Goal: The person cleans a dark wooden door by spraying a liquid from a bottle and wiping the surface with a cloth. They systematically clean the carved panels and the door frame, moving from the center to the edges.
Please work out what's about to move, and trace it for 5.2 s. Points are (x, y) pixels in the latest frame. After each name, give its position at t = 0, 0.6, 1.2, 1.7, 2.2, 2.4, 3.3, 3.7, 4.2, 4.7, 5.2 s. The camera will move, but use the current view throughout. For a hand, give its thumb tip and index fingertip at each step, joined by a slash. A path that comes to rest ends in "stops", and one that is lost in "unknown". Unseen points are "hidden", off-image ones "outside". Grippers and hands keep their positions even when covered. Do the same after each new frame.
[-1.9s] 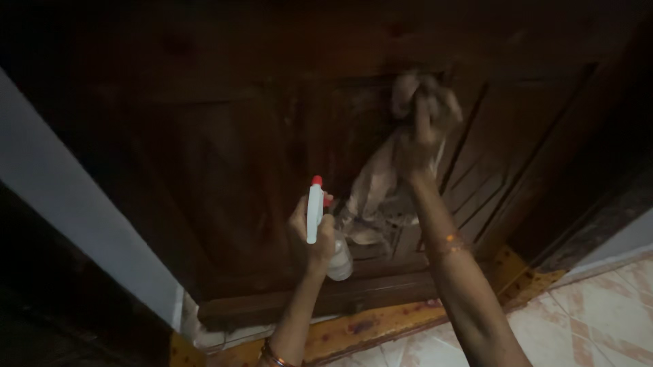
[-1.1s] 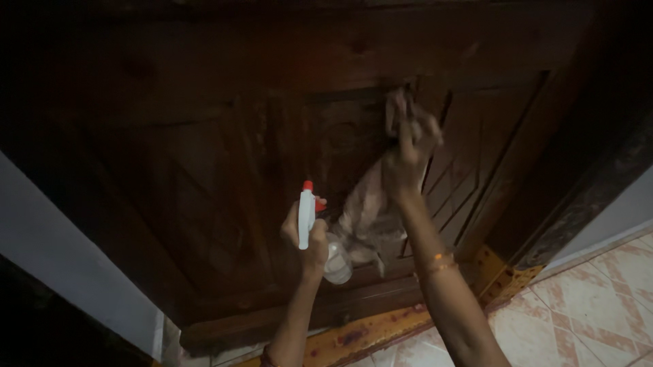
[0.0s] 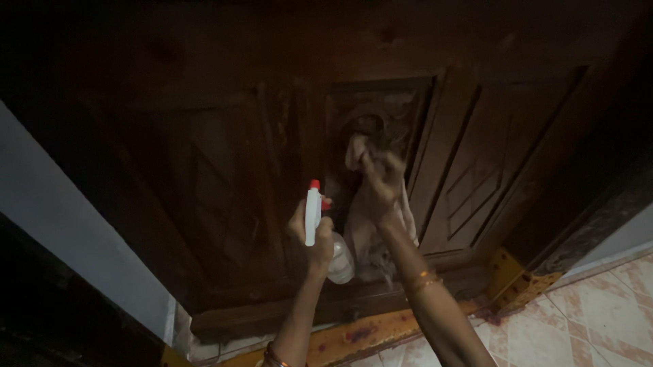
white spray bottle with red nozzle: (325, 232) (319, 233) (311, 235) (311, 235) (319, 234) (320, 234) (323, 258) (317, 252) (316, 240) (302, 237) (297, 240)
beige cleaning cloth: (371, 214) (365, 229) (359, 247) (364, 239) (374, 228) (376, 237) (372, 244) (359, 246) (362, 246) (356, 232) (352, 249)
left hand: (324, 221)/(323, 194) (318, 222)/(316, 196) (310, 223)/(310, 198) (310, 225)/(308, 203) (318, 228)/(318, 205) (319, 225)/(317, 201) (333, 233)/(333, 232) (320, 236)/(322, 225) (318, 229)/(317, 213) (302, 228)/(298, 202) (296, 232)/(293, 206)
right hand: (368, 163)/(362, 155) (345, 190)/(344, 187) (336, 218)/(333, 206) (348, 211)/(343, 203) (361, 180)/(357, 178) (373, 197)/(370, 198) (377, 207)/(369, 205) (344, 206)/(340, 204) (346, 222)/(343, 216) (343, 180)/(331, 169) (324, 225)/(327, 219)

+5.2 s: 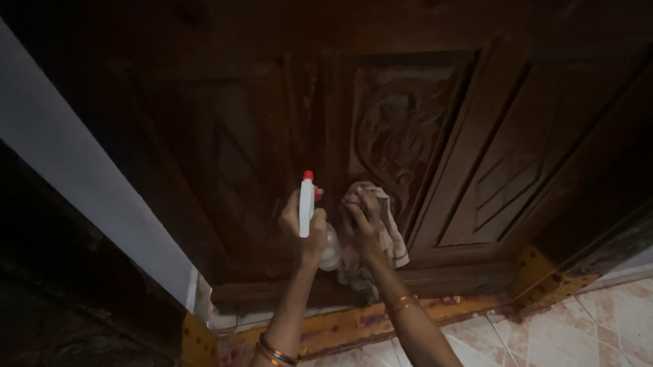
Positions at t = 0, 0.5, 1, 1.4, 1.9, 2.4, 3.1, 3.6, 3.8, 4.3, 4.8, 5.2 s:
white spray bottle with red nozzle: (315, 221) (302, 222) (298, 226) (304, 233) (303, 233) (306, 236) (311, 234) (324, 237) (316, 236) (351, 249) (340, 234) (337, 233)
beige cleaning cloth: (371, 234) (361, 227) (369, 231) (357, 252) (361, 215) (370, 249) (382, 223) (391, 227) (382, 233) (394, 234) (383, 241) (379, 247)
left hand: (315, 213)/(313, 186) (302, 213)/(298, 186) (297, 215)/(295, 192) (306, 220)/(305, 200) (306, 222)/(304, 202) (306, 225)/(307, 205) (312, 223)/(313, 203) (328, 224)/(330, 205) (317, 224)/(319, 205) (360, 228)/(362, 225) (342, 225)/(346, 209) (341, 221)/(344, 205)
right hand: (343, 208)/(347, 202) (331, 192)/(328, 177) (336, 189)/(335, 185) (329, 226)/(330, 217) (335, 173)/(334, 165) (345, 229)/(335, 218) (355, 192)/(355, 186) (368, 198)/(370, 191) (365, 199)/(363, 192) (392, 206)/(398, 201) (364, 214)/(365, 204) (362, 217)/(361, 211)

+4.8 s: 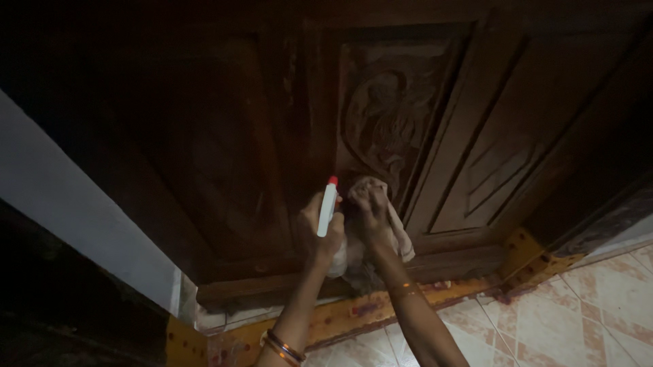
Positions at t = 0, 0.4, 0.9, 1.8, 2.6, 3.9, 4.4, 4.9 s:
white spray bottle with red nozzle: (331, 226) (328, 226) (326, 223) (303, 241) (307, 236) (304, 244) (307, 238) (304, 238)
beige cleaning cloth: (375, 230) (372, 238) (388, 207) (362, 240) (374, 240) (356, 250) (356, 235) (360, 237)
left hand: (333, 217)/(336, 200) (332, 212)/(334, 195) (328, 213)/(332, 194) (305, 230)/(310, 212) (310, 225)/(313, 209) (306, 231)/(309, 214) (310, 226)/(313, 210) (307, 225)/(309, 208)
right hand: (355, 203)/(356, 193) (353, 207)/(353, 200) (389, 162)/(391, 151) (344, 219)/(346, 207) (372, 216)/(369, 205) (348, 232)/(341, 219) (333, 215)/(334, 206) (331, 209)/(327, 197)

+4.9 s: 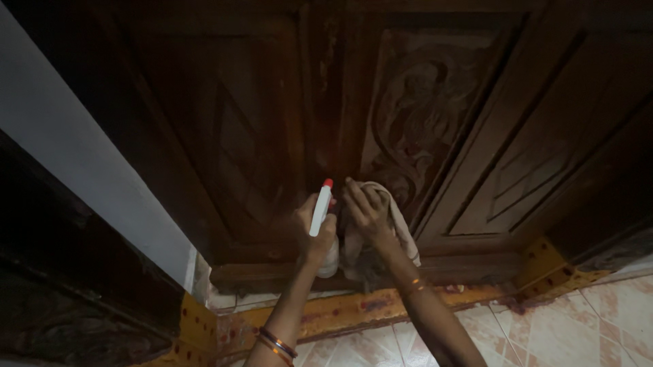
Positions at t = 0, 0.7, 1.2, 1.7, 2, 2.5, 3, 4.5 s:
white spray bottle with red nozzle: (323, 228) (335, 242) (347, 240) (357, 233) (347, 237) (333, 237) (330, 231) (323, 224)
beige cleaning cloth: (377, 232) (389, 224) (400, 249) (423, 213) (406, 253) (417, 207) (390, 231) (395, 230)
left hand: (327, 216)/(331, 199) (340, 229)/(343, 213) (352, 229)/(355, 213) (362, 223)/(366, 208) (353, 226)/(356, 209) (337, 228)/(342, 212) (333, 221)/(336, 206) (325, 215)/(330, 197)
right hand: (351, 202)/(347, 189) (389, 193)/(389, 187) (396, 227)/(391, 214) (417, 188)/(419, 170) (390, 244)/(394, 218) (393, 189)/(397, 169) (364, 211)/(357, 196) (415, 182)/(411, 184)

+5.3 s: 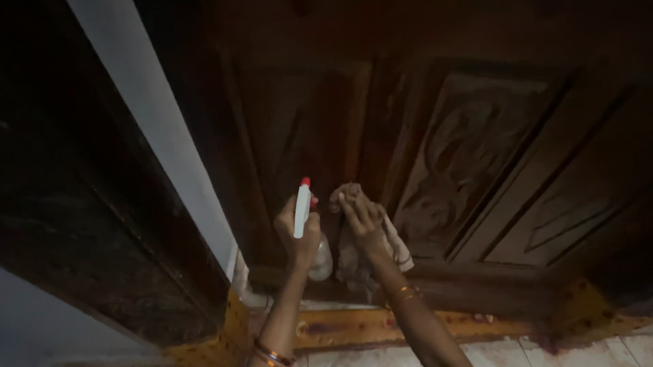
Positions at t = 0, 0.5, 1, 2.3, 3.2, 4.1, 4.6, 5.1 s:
white spray bottle with red nozzle: (310, 228) (304, 228) (289, 236) (261, 231) (270, 227) (366, 215) (512, 172) (595, 189)
beige cleaning cloth: (366, 239) (353, 186) (341, 201) (314, 160) (300, 152) (420, 196) (548, 204) (651, 182)
left hand: (310, 214)/(313, 199) (302, 212)/(305, 197) (288, 219)/(288, 211) (259, 220)/(254, 201) (267, 216)/(258, 193) (369, 206)/(373, 182) (534, 155)/(538, 109) (627, 153)/(623, 154)
right hand: (350, 207)/(343, 194) (334, 148)/(321, 131) (328, 167)/(316, 153) (324, 113)/(309, 76) (294, 117)/(269, 91) (439, 150)/(441, 139) (615, 160)/(640, 124) outside

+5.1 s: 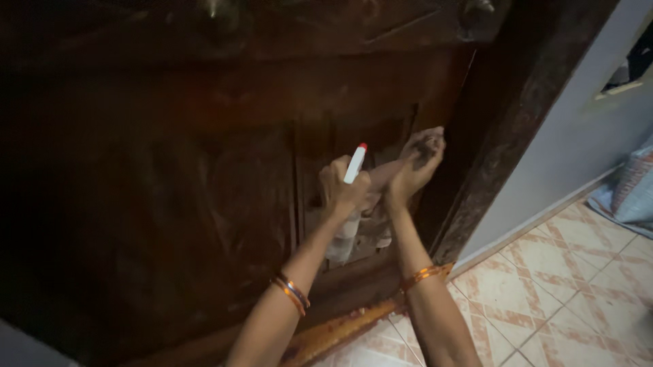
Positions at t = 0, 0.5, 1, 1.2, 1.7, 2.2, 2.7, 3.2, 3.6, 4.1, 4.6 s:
white spray bottle with red nozzle: (348, 202) (333, 196) (324, 192) (318, 190) (321, 179) (329, 188) (318, 195) (313, 206) (314, 208) (321, 210) (328, 207)
beige cleaning cloth: (388, 183) (378, 171) (397, 172) (392, 157) (380, 161) (387, 148) (368, 160) (358, 174) (358, 198) (376, 191) (372, 166)
left hand: (355, 172)/(356, 173) (335, 183)/(338, 164) (325, 183)/(327, 159) (319, 178)/(320, 159) (322, 171)/(323, 148) (330, 180)/(333, 160) (319, 189)/(319, 168) (313, 198)/(313, 177) (315, 198)/(310, 175) (320, 205)/(321, 185) (328, 201)/(329, 182)
right hand: (416, 151)/(440, 138) (400, 119)/(419, 107) (408, 129)/(410, 112) (345, 133)/(340, 126) (394, 102)/(396, 82) (420, 83)/(442, 68) (333, 139)/(341, 115) (330, 153)/(332, 134) (325, 179)/(328, 164) (386, 147)/(405, 131) (352, 142)/(345, 126)

